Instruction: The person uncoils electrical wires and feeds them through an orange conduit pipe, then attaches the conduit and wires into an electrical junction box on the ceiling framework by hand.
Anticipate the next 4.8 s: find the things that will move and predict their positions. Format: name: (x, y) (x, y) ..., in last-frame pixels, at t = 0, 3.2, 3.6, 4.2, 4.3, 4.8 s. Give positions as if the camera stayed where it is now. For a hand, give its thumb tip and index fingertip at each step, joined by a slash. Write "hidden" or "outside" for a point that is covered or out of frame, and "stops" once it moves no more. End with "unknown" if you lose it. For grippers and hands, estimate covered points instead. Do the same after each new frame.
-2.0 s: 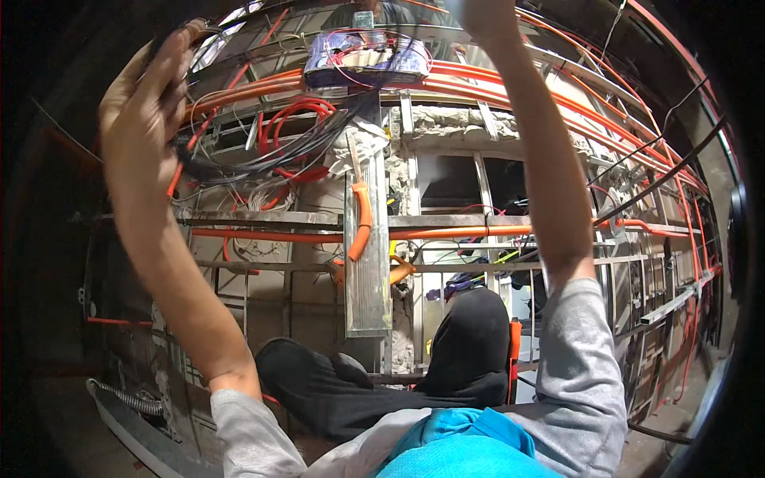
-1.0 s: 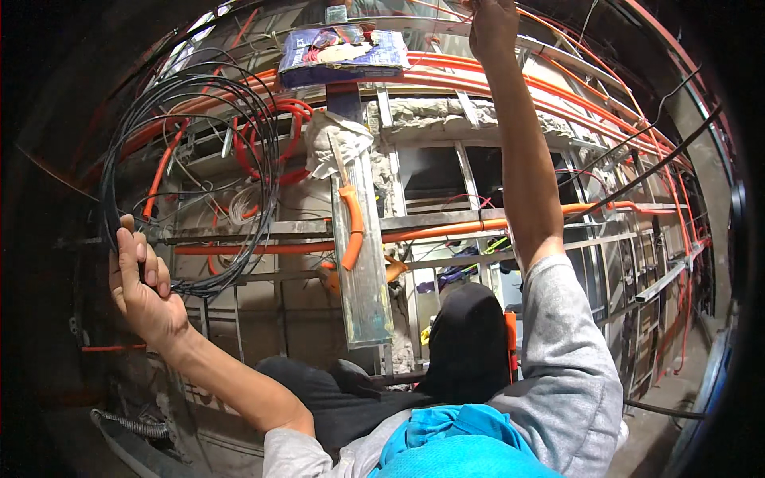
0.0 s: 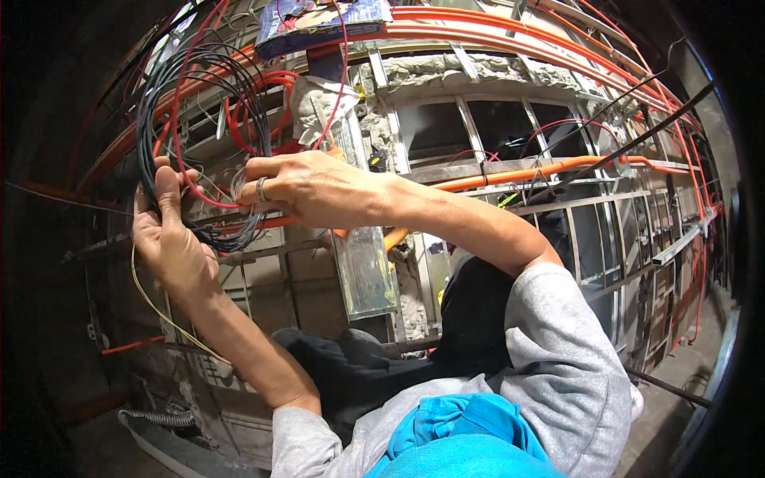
coil of black wire: (203, 146) hidden hidden (272, 117) (283, 121) (281, 119)
thin red wire: (197, 191) hidden hidden (260, 148) (267, 143) (223, 117)

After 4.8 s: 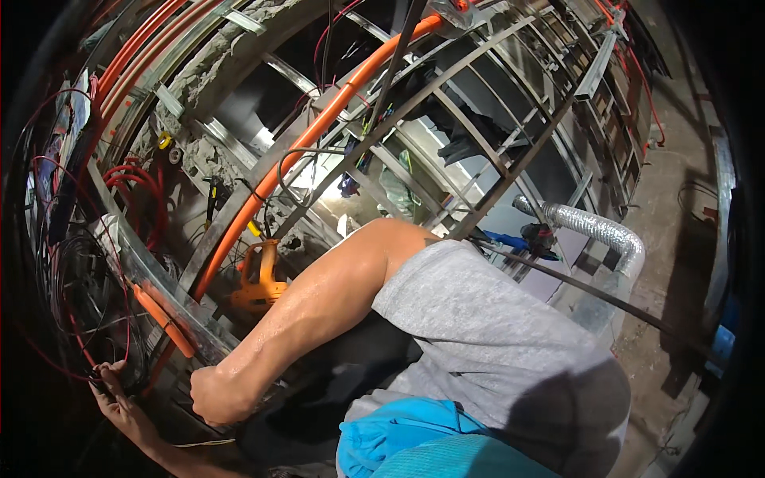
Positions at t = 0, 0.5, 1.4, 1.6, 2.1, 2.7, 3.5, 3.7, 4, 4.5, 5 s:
coil of black wire: (96, 305) (105, 327) (93, 314) (97, 312) (112, 289) (122, 273) (127, 349) (132, 346) (99, 302) (125, 281) (138, 282)
thin red wire: (78, 335) (135, 331) (120, 329) (120, 320) (106, 277) (112, 263) (110, 291) (110, 297) (109, 309) (151, 264) (171, 245)
left hand: (104, 370)/(112, 364) (110, 365)/(111, 355) (124, 354)/(125, 350) (123, 348)/(124, 345) (143, 334)/(138, 325) (151, 319)/(146, 314) (143, 339)/(128, 326) (131, 331)/(133, 324) (126, 335)/(122, 326) (174, 316)/(155, 308) (191, 318)/(164, 299)
right hand: (231, 409)/(227, 405) (224, 388)/(222, 383) (212, 260)/(215, 218) (214, 256)/(216, 218) (213, 262)/(221, 224) (236, 292)/(219, 263) (490, 17)/(476, 16) (509, 16)/(496, 13) (452, 36)/(458, 23) (459, 44)/(465, 28) (444, 50)/(455, 29)

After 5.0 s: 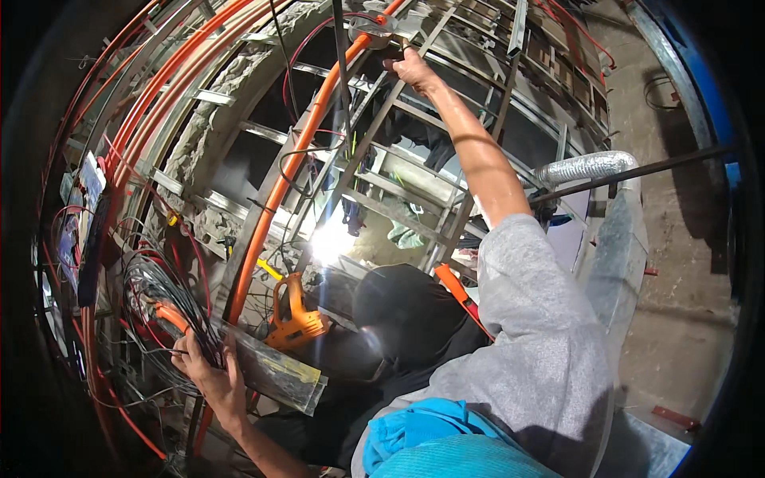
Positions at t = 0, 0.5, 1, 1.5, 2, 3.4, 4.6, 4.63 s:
thin red wire: (201, 275) (202, 269) (209, 260) (205, 266) (208, 267) (209, 264) (200, 267) (200, 265)
left hand: (229, 343)/(201, 326) (230, 338)/(192, 325) (228, 333)/(194, 325) (224, 328)/(193, 327) (224, 327)/(194, 326) (222, 327)/(196, 329) (216, 335)/(198, 337) (216, 335)/(198, 337)

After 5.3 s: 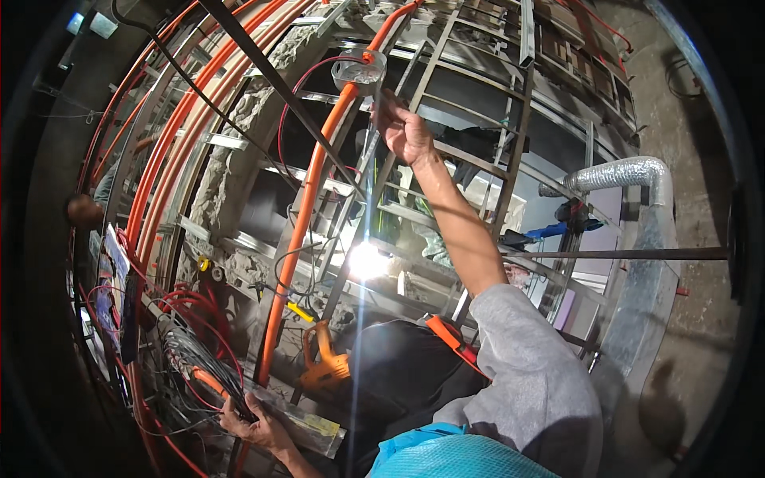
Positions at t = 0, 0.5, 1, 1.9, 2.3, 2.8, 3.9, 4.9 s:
coil of black wire: (206, 376) (206, 374) (205, 370) (206, 374) (205, 375) (204, 373) (201, 375) (212, 392)
thin red wire: (225, 341) (227, 341) (228, 340) (235, 347) (233, 350) (234, 352) (231, 356) (245, 341)
right hand: (392, 104)/(388, 90) (390, 70)/(379, 78) (391, 73)/(381, 74) (384, 75)/(385, 80) (383, 75)/(380, 79) (409, 60)/(383, 72) (387, 65)/(378, 75) (442, 286)/(442, 275)

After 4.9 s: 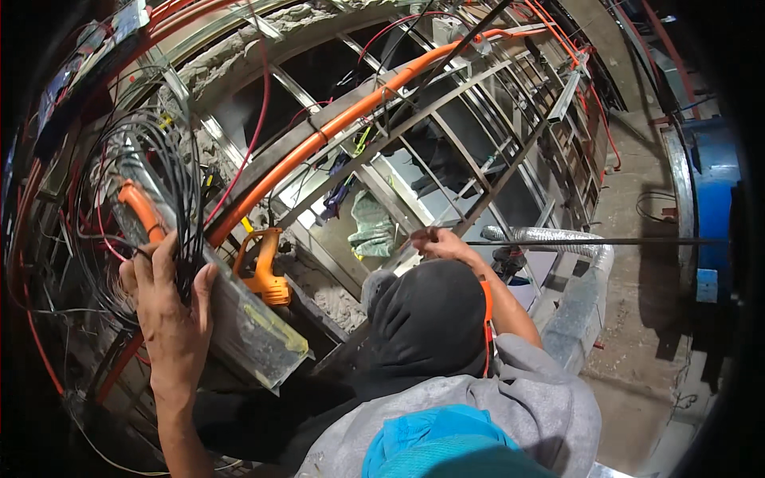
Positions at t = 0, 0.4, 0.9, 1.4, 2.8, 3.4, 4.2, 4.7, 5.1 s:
coil of black wire: (141, 221) (136, 229) (142, 213) (150, 201) (132, 216) (128, 216) (135, 215) (135, 221) (137, 227)
thin red wire: (249, 161) (242, 173) (222, 179) (226, 144) (164, 127) (165, 116) (190, 111) (169, 127) hidden
left hand: (199, 268)/(176, 234) (205, 271)/(179, 237) (205, 285)/(169, 244) (221, 278)/(171, 247) (222, 315)/(168, 263) (223, 311)/(170, 261) (224, 304)/(177, 248) (219, 316)/(164, 262) (220, 320)/(161, 265)
right hand: (418, 242)/(415, 236) (404, 234)/(400, 225) (435, 227)/(437, 216) (431, 304)/(420, 267) (453, 460)/(442, 432) (454, 439)/(444, 417) (481, 386)/(450, 384) (496, 77)/(490, 65) (475, 80)/(463, 76)

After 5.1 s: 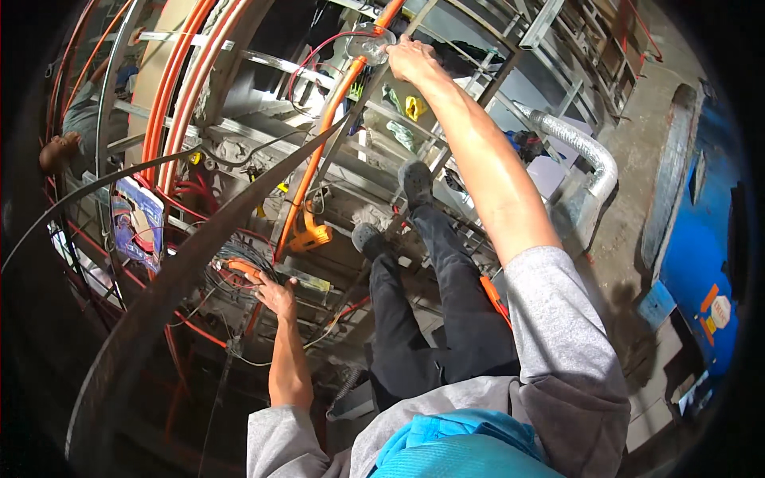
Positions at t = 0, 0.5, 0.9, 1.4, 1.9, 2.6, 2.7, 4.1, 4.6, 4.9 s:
thin red wire: hidden hidden hidden hidden hidden (214, 197) (205, 198) (219, 176) stops
right hand: (398, 63)/(388, 55) (395, 61)/(391, 61) (400, 63)/(387, 57) (378, 59)/(366, 52) (427, 203)/(436, 204) (425, 288)/(427, 286) (417, 295)/(420, 288) (431, 284)/(433, 275) stops

